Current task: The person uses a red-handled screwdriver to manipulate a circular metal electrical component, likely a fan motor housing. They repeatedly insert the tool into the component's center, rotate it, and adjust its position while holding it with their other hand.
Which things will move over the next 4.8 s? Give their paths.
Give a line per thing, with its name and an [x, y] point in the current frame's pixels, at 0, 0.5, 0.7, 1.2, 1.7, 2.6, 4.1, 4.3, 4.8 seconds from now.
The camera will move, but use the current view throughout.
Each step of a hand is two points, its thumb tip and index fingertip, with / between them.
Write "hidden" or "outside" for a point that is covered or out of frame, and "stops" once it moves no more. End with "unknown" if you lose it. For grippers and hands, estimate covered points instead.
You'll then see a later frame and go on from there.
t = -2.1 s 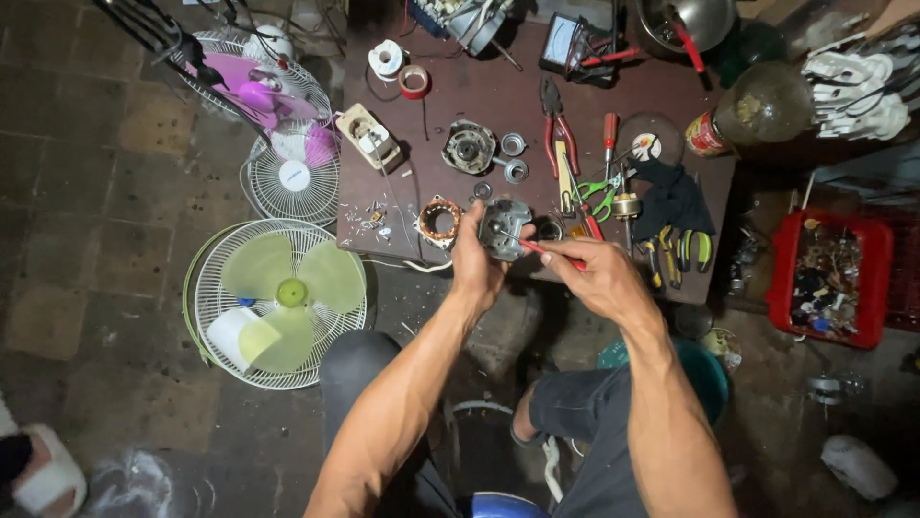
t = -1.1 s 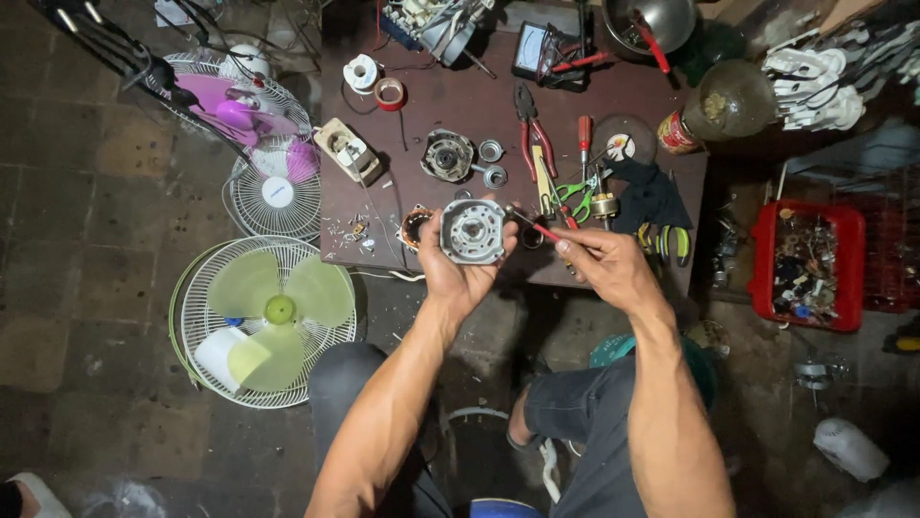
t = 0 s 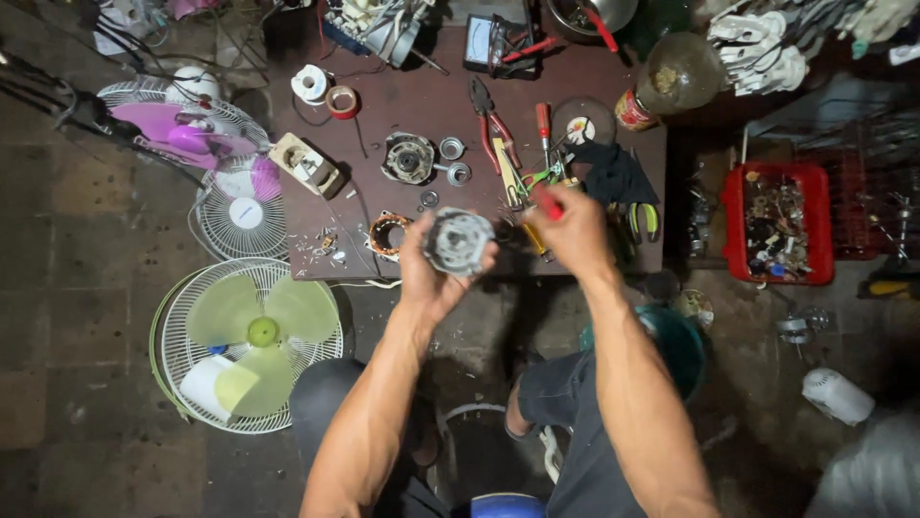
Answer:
red-handled screwdriver: [548, 203] [626, 175] [564, 165] [539, 102] [489, 237] [480, 248] [514, 229] [499, 229] [640, 185]
silver motor end housing: [457, 242] [422, 226] [418, 225] [402, 226] [440, 232] [453, 233] [389, 221] stops
thin metal retainer ring: [503, 230] [503, 230] [503, 230] [503, 230] [503, 230] [503, 230] [503, 230] [502, 232] [580, 198]
left hand: [431, 213]/[473, 212] [387, 208]/[424, 204] [381, 212]/[420, 204] [357, 215]/[405, 200] [400, 215]/[446, 214] [483, 242]/[460, 222] [355, 202]/[385, 206] stops
right hand: [526, 213]/[534, 198] [601, 191]/[608, 189] [554, 184]/[561, 175] [525, 131]/[530, 119] [491, 249]/[480, 230] [491, 259]/[475, 251] [510, 261]/[511, 222] [498, 252]/[503, 217] [608, 201]/[632, 183]

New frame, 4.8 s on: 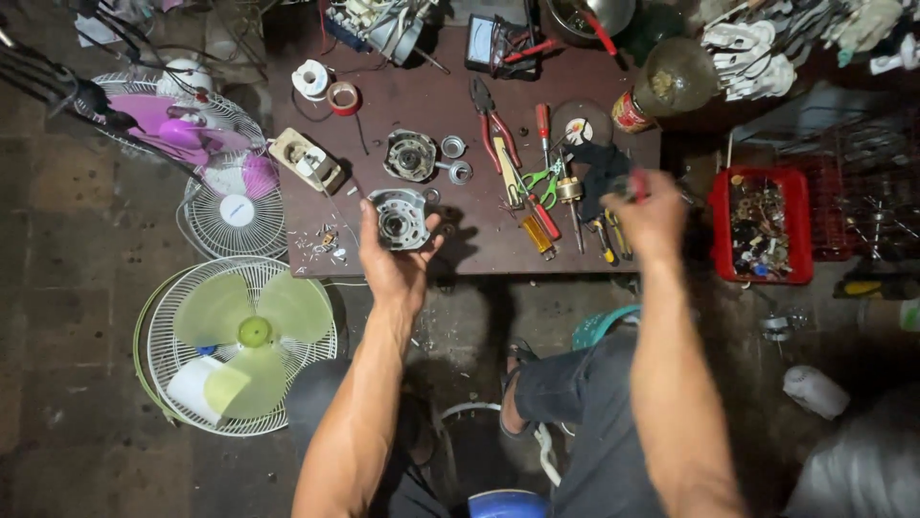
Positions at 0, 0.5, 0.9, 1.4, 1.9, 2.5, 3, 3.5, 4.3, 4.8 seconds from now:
red-handled screwdriver: [637, 184] [664, 155] [595, 187] [473, 243] [476, 246] [475, 243] [554, 190] [552, 233] [529, 209] [520, 190]
silver motor end housing: [398, 220] [415, 217] [446, 221] [447, 227] [447, 227] [447, 229] [495, 257] [476, 238] [486, 213] [484, 202]
thin metal retainer ring: [580, 195] [645, 166] stops
left hand: [362, 201]/[387, 205] [365, 201]/[415, 201] [407, 204]/[446, 199] [411, 211]/[437, 211] [415, 204]/[444, 212] [415, 213]/[437, 204] [510, 282]/[486, 233] [446, 220]/[477, 228] [408, 219]/[433, 217] [336, 222]/[352, 213]
right hand: [606, 200]/[629, 182] [642, 178]/[655, 152] [588, 211]/[580, 197] [480, 249]/[470, 247] [481, 253]/[471, 247] [485, 248]/[475, 239] [556, 207]/[546, 210] [516, 224]/[517, 218] [507, 217]/[508, 217] [506, 206]/[509, 208]

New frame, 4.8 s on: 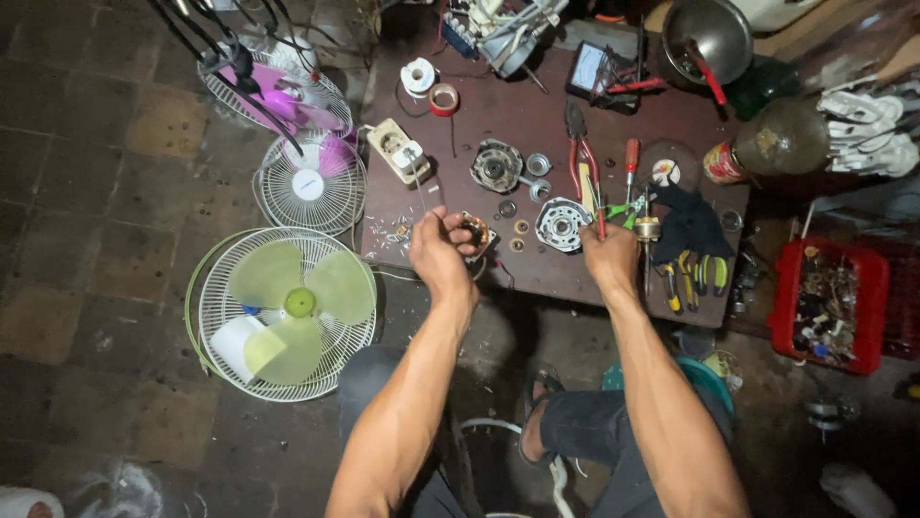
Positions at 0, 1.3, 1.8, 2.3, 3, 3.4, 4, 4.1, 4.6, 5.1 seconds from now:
red-handled screwdriver: [601, 220] [602, 190] [628, 261] [600, 256] [527, 176] [610, 295] [606, 291] [605, 288] [575, 297] hidden
motor end housing with protruding rod: [496, 165] [561, 176] [565, 282] [576, 329] [567, 327] [548, 289] [544, 273] [541, 273] [543, 280] [549, 282]
small silver metal cap: [539, 190] [539, 190] [539, 190] [539, 190] [500, 171] [508, 172] stops
left hand: [429, 217]/[443, 211] [496, 231]/[526, 235] [536, 257]/[565, 270] [568, 285]/[565, 322] [551, 274]/[546, 312] [524, 244]/[528, 279] [565, 278]/[565, 266] [564, 285]/[558, 273] [529, 262]/[545, 277] [564, 290]/[550, 293]
right hand: [584, 233]/[586, 236] [554, 208]/[582, 165] [589, 284]/[605, 253] [579, 271]/[579, 263] [518, 190]/[527, 163] [577, 293]/[579, 286] [579, 298]/[597, 281] [603, 299]/[606, 285] [582, 312]/[571, 298] [576, 319]/[571, 295]

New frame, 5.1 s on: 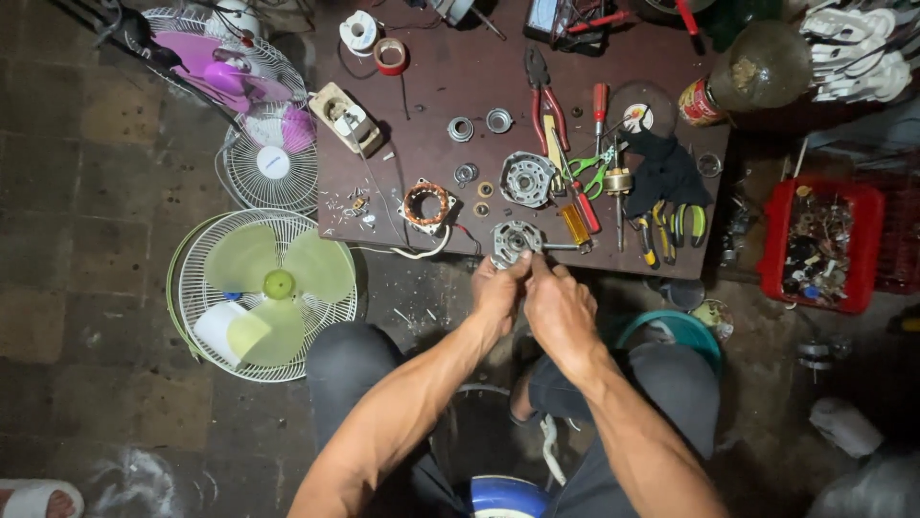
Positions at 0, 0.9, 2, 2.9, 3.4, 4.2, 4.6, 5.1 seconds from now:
red-handled screwdriver: hidden hidden hidden [574, 222] [593, 240] [548, 264] [549, 257] [550, 249]
motor end housing with protruding rod: [516, 245] [520, 244] [512, 244] [518, 240] [534, 232] [518, 250] stops
left hand: [528, 252]/[514, 256] [530, 248]/[522, 256] [528, 244]/[515, 254] [528, 247]/[515, 246] [556, 260]/[536, 225] [533, 255]/[515, 251] [532, 245]/[514, 255] [530, 249]/[514, 259]
right hand: [535, 282]/[532, 257] [537, 287]/[536, 252] [543, 255]/[533, 255] [579, 241]/[573, 234] [558, 255]/[565, 226] [554, 284]/[542, 267] [545, 297]/[538, 261] [537, 284]/[528, 270]

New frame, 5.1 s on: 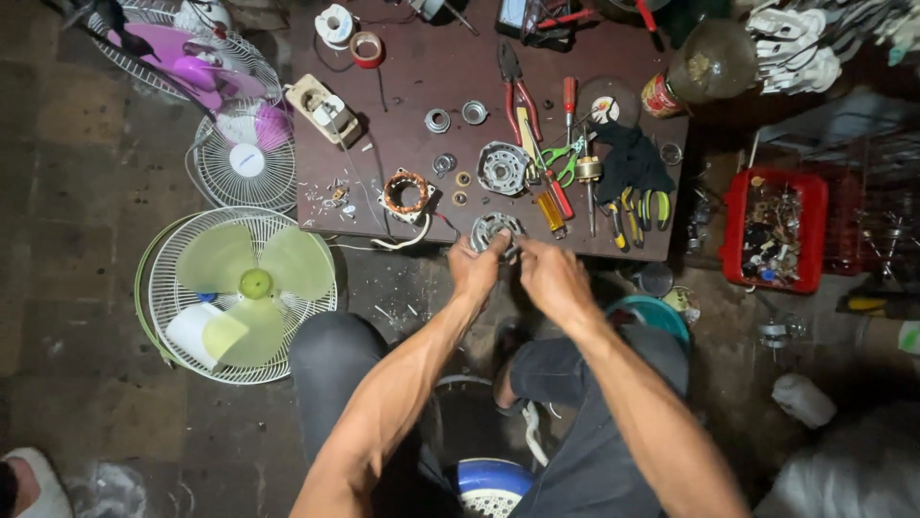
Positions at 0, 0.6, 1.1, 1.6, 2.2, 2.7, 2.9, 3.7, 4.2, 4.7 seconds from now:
red-handled screwdriver: [525, 230] [526, 220] [538, 232] [530, 222] [560, 200] [582, 205] [647, 198] [697, 159] [508, 225] [503, 227]
motor end housing with protruding rod: [496, 235] [494, 233] [496, 232] [499, 228] [482, 222] [462, 226] [458, 223] [479, 219] [481, 216] [487, 219]
round metal bearing retainer: hidden hidden hidden hidden [527, 202] [554, 189] [619, 171] [672, 153] [670, 145] [670, 145]
left hand: [507, 231]/[492, 243] [505, 233]/[490, 239] [479, 191]/[527, 224] [457, 200]/[529, 217] [452, 194]/[503, 209] [431, 202]/[478, 212] [425, 198]/[474, 209] [444, 192]/[500, 201] [448, 180]/[493, 192] [461, 185]/[486, 204]
right hand: [514, 263]/[505, 252] [534, 228]/[534, 238] [506, 250]/[515, 213] [504, 242]/[515, 214] [521, 219]/[531, 182] [552, 200]/[560, 182] [626, 176]/[631, 162] [674, 149]/[686, 152] [526, 245]/[510, 231] [520, 244]/[505, 231]

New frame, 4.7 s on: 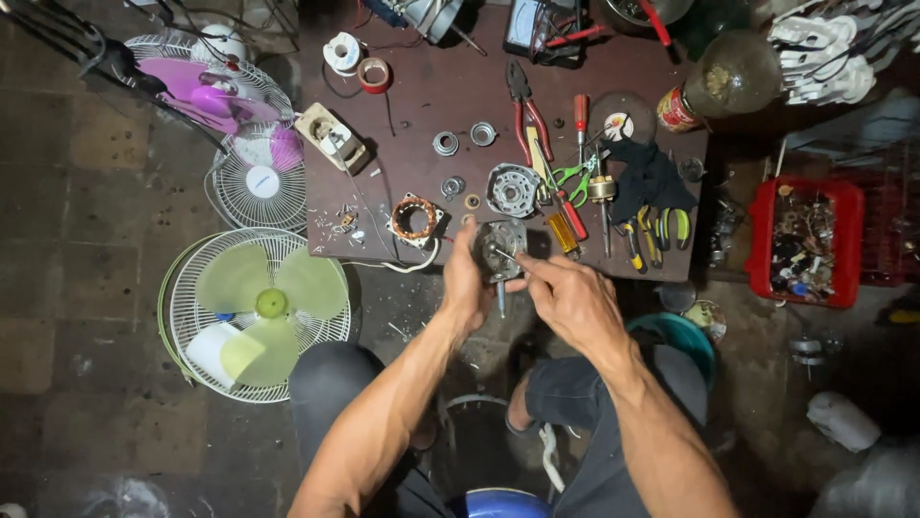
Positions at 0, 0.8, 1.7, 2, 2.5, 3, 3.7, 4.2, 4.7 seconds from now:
red-handled screwdriver: [515, 259] [564, 234] hidden hidden [550, 117] outside [621, 124] [594, 196] [525, 181]
motor end housing with protruding rod: [499, 249] [478, 241] [484, 247] [482, 246] [485, 248] [484, 248] [477, 241] [485, 248] [506, 282]
left hand: [471, 215]/[498, 232] [447, 215]/[485, 220] [456, 219]/[488, 230] [453, 217]/[486, 228] [456, 220]/[493, 232] [458, 222]/[496, 231] [446, 211]/[485, 223] [455, 214]/[489, 226] [483, 248]/[511, 272]
right hand: [532, 277]/[517, 263] [573, 252]/[564, 225] [578, 167]/[570, 164] [604, 145]/[596, 148] [564, 136]/[569, 139] outside [596, 155]/[610, 150] [565, 209]/[587, 192] [506, 223]/[518, 157]

